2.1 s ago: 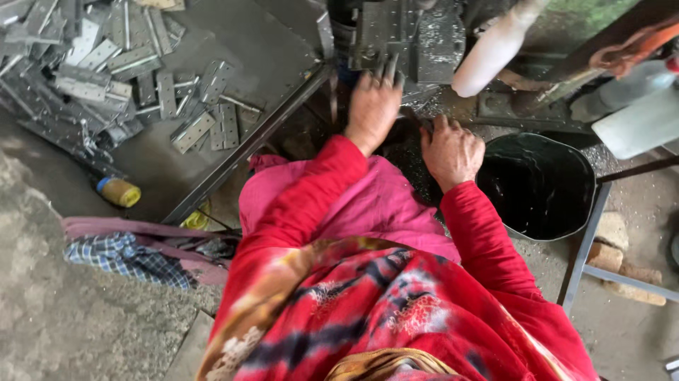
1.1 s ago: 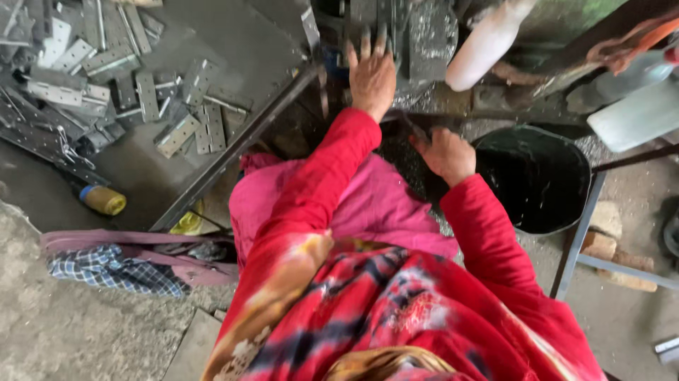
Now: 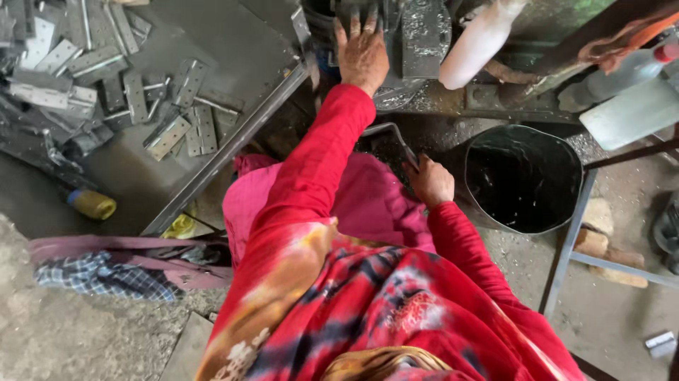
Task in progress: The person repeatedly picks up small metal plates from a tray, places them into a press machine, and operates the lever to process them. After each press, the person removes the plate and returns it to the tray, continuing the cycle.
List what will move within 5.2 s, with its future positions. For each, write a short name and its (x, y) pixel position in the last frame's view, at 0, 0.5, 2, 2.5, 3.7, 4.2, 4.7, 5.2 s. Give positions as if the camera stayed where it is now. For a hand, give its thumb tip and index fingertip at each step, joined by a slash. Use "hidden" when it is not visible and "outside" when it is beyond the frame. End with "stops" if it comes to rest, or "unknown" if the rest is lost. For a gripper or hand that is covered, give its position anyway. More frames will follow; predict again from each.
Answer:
bent metal press lever: (404, 145) (416, 127) (409, 144) (410, 137) (406, 142) (408, 141) (412, 130) (410, 133)
perforated steel hinge plate: (373, 13) (384, 87) (386, 41) (384, 35) (382, 51) (390, 53) (389, 29) (384, 23)
left hand: (385, 43)/(384, 26) (382, 113)/(387, 95) (391, 78)/(385, 53) (386, 69)/(381, 53) (384, 89)/(380, 72) (388, 92)/(388, 71) (390, 68)/(388, 51) (389, 64)/(387, 44)
right hand: (405, 166)/(422, 168) (426, 127)/(446, 121) (408, 169)/(422, 169) (411, 160)/(428, 160) (409, 162)/(426, 166) (410, 162)/(429, 166) (415, 152)/(434, 154) (413, 157)/(433, 158)

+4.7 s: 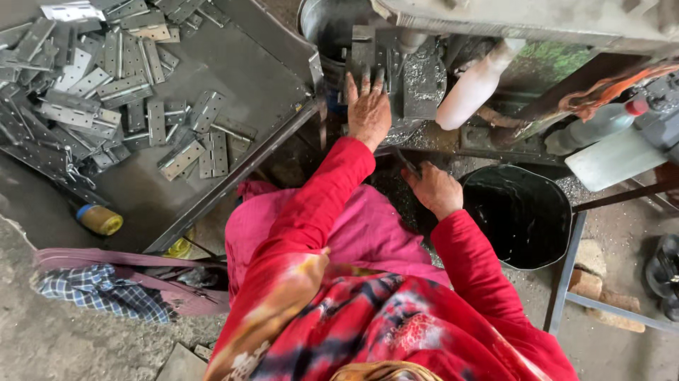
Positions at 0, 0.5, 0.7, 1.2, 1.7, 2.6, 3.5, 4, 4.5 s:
bent metal press lever: (403, 159) (401, 162) (398, 170) (402, 168) (402, 173) (398, 144) (397, 143) (402, 144) (407, 145)
perforated steel hinge plate: (382, 70) (377, 65) (375, 62) (381, 59) (308, 117) hidden hidden hidden hidden
perforated steel hinge plate: (232, 137) (232, 137) (232, 137) (232, 137) (232, 137) (257, 112) (263, 117) (276, 109) (384, 99)
left hand: (383, 103)/(381, 89) (382, 100)/(380, 83) (384, 92)/(381, 78) (386, 91)/(381, 79) (307, 122)/(313, 110) (268, 118)/(262, 99) (264, 124)/(249, 113) (268, 105)/(270, 95) (391, 126)/(387, 112)
right hand: (407, 179)/(424, 181) (404, 184)/(424, 185) (401, 190)/(416, 189) (402, 189)/(413, 183) (411, 187)/(420, 181) (415, 143)/(426, 148) (416, 145)/(427, 151) (419, 150)/(428, 153) (416, 153)/(428, 155)

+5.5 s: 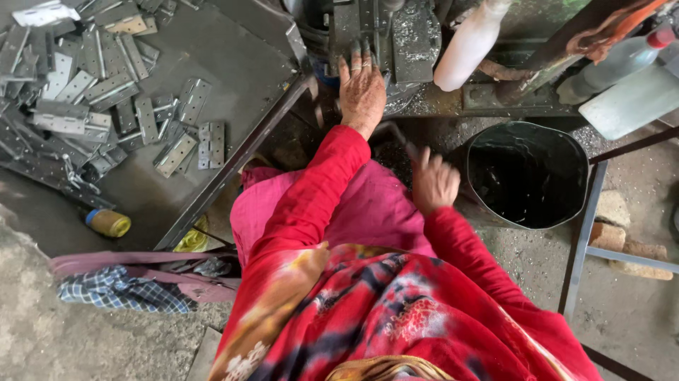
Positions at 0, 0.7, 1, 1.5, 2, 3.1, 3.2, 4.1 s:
bent metal press lever: (404, 141) (403, 141) (404, 146) (403, 142) (408, 138) (404, 123) stops
perforated steel hinge plate: (368, 48) (369, 37) (367, 37) (371, 23) (378, 10) (372, 90) (384, 40) (375, 66)
left hand: (378, 76)/(371, 57) (377, 75)/(372, 62) (376, 76)/(371, 57) (379, 62)/(373, 43) (379, 53)/(376, 37) (383, 96)/(379, 86) (394, 60)/(388, 41) (382, 100)/(378, 74)
right hand: (417, 160)/(429, 146) (407, 162)/(422, 164) (407, 163)/(421, 165) (409, 163)/(424, 168) (410, 161)/(427, 168) (416, 126)/(432, 121) (414, 124)/(427, 123) (408, 124)/(426, 122)

